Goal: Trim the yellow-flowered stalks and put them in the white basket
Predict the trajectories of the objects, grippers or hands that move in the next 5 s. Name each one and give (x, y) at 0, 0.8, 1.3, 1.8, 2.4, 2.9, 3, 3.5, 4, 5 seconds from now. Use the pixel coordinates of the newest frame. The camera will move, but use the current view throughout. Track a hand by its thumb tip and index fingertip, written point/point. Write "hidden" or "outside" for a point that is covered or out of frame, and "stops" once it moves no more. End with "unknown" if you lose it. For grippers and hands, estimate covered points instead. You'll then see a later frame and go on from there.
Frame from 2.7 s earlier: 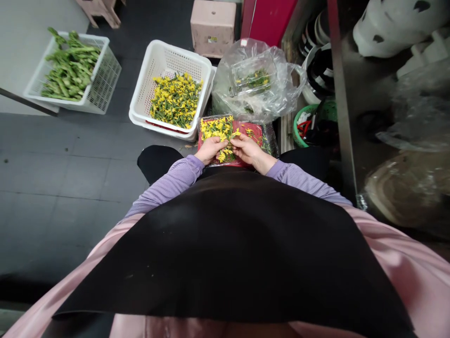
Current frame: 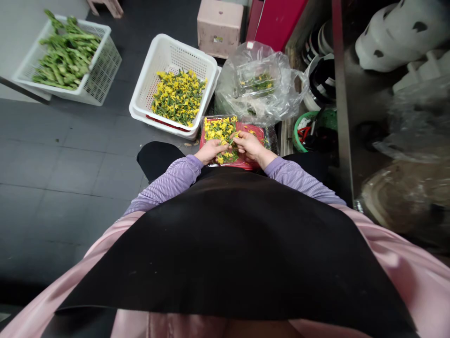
bunch of yellow-flowered stalks: (237, 136) (239, 137) (257, 137) (251, 149) (240, 144) (242, 144) (242, 145) (239, 147) (241, 145) (243, 140)
left hand: (233, 146)/(226, 150) (232, 147)/(231, 150) (231, 156)/(228, 152) (232, 154)/(229, 152) (234, 146)/(231, 146) (237, 147)/(231, 148) (238, 146)/(231, 148) (235, 142)/(227, 147) (233, 147)/(230, 147) (230, 148)/(228, 151)
right hand: (228, 139)/(232, 138) (230, 139)/(235, 139) (254, 132)/(258, 135) (244, 141)/(247, 142) (232, 150)/(236, 145) (231, 151)/(234, 148) (232, 150)/(236, 147) (228, 153)/(234, 149) (233, 149)/(236, 148) unknown

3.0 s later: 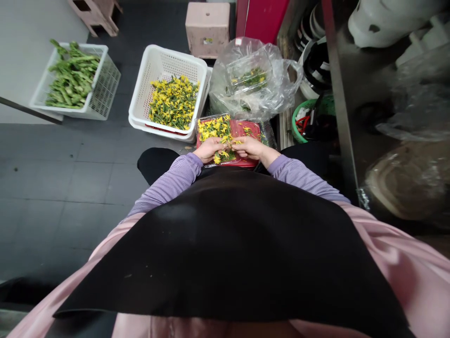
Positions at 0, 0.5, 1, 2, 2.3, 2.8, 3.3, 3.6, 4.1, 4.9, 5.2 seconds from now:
left hand: (232, 144)/(226, 147) (230, 140)/(222, 146) (229, 145)/(225, 146) (226, 147)/(224, 151) (231, 143)/(228, 147) (231, 146)/(227, 150) (226, 139)/(227, 141) (224, 138)/(226, 141) (223, 143)/(222, 143) (222, 142)/(219, 146) (228, 148)/(227, 147)

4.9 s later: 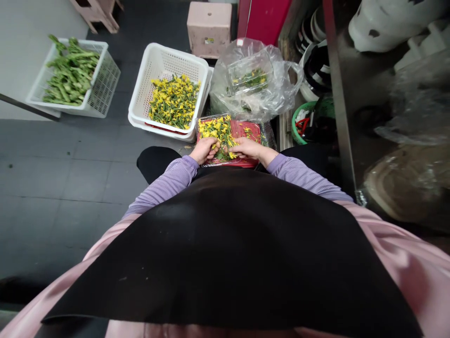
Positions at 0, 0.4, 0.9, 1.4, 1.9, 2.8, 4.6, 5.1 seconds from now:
bunch of yellow-flowered stalks: (232, 144) (233, 147) (237, 143) (245, 141) (239, 141) (243, 134) (241, 133) (234, 132)
left hand: (223, 141)/(219, 146) (228, 148)/(227, 147) (225, 144)/(220, 148) (226, 140)/(228, 132) (237, 137)/(236, 134) (236, 143)/(235, 146) unknown
right hand: (225, 153)/(230, 150) (226, 153)/(230, 152) (230, 149)/(233, 148) (233, 143)/(241, 144) (228, 146)/(231, 146) (232, 137)/(234, 136) (233, 136)/(239, 138) (226, 134)/(233, 137)

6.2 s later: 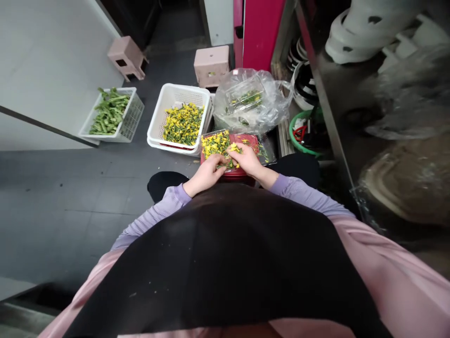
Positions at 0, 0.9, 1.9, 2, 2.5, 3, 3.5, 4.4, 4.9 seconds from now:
bunch of yellow-flowered stalks: (235, 150) hidden (232, 147) (232, 147) (247, 136) (245, 141) (236, 150) stops
left hand: (224, 166)/(226, 163) (221, 154)/(222, 157) (226, 147)/(223, 148) (225, 146)/(223, 147) (223, 156)/(224, 159) unknown

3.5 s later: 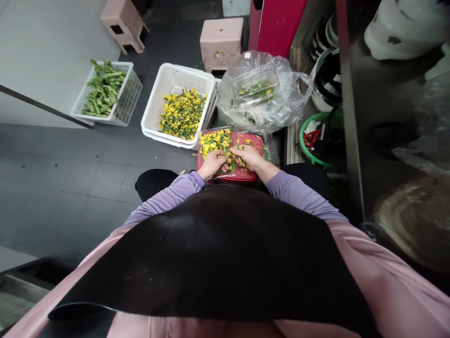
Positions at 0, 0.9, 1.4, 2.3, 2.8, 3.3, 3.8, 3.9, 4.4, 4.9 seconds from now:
bunch of yellow-flowered stalks: (238, 153) (241, 150) (237, 152) (232, 154) (231, 156) (235, 150) (239, 154) (239, 154) (237, 153) (254, 143)
left hand: (231, 158)/(227, 158) (227, 161)/(224, 159) (236, 153)/(228, 159) (228, 157)/(230, 155) (229, 161)/(231, 161) (222, 154)/(225, 154) (223, 159)/(231, 152) (225, 158)/(230, 150) (229, 156)/(230, 160) (226, 156)/(225, 160)
right hand: (225, 148)/(235, 153) (228, 142)/(237, 146) (225, 144)/(233, 152) (227, 162)/(236, 164) (226, 169)/(237, 168) (227, 155)/(232, 152) (230, 151)/(234, 149) (229, 153)/(233, 150) (225, 151)/(231, 152) (246, 130)/(249, 135)

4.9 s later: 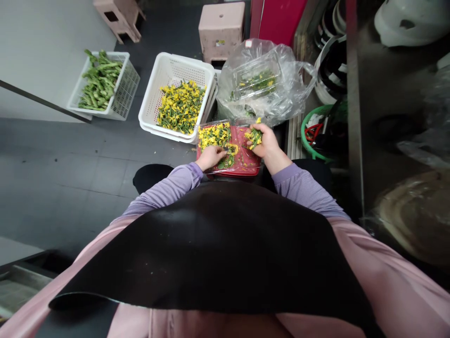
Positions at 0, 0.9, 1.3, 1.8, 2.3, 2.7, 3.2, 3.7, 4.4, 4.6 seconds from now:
bunch of yellow-flowered stalks: (253, 137) (241, 145) (239, 148) (247, 140) (237, 147) (235, 145) (233, 145) (238, 146) (250, 141) (247, 142)
left hand: (225, 150)/(224, 154) (234, 149)/(232, 154) (231, 153)/(231, 155) (230, 142)/(228, 146) (228, 149)/(228, 155) (227, 147)/(223, 152) (227, 148)/(223, 153) (230, 154)/(228, 159) (227, 152)/(227, 152) (225, 147)/(225, 151)
right hand: (246, 123)/(248, 128) (227, 140)/(232, 138) (227, 142)/(235, 142) (235, 135)/(240, 135) (225, 144)/(231, 145) (223, 152)/(228, 150) (224, 152)/(230, 149) (225, 146)/(231, 144) (241, 129)/(244, 130) (234, 136)/(239, 135)

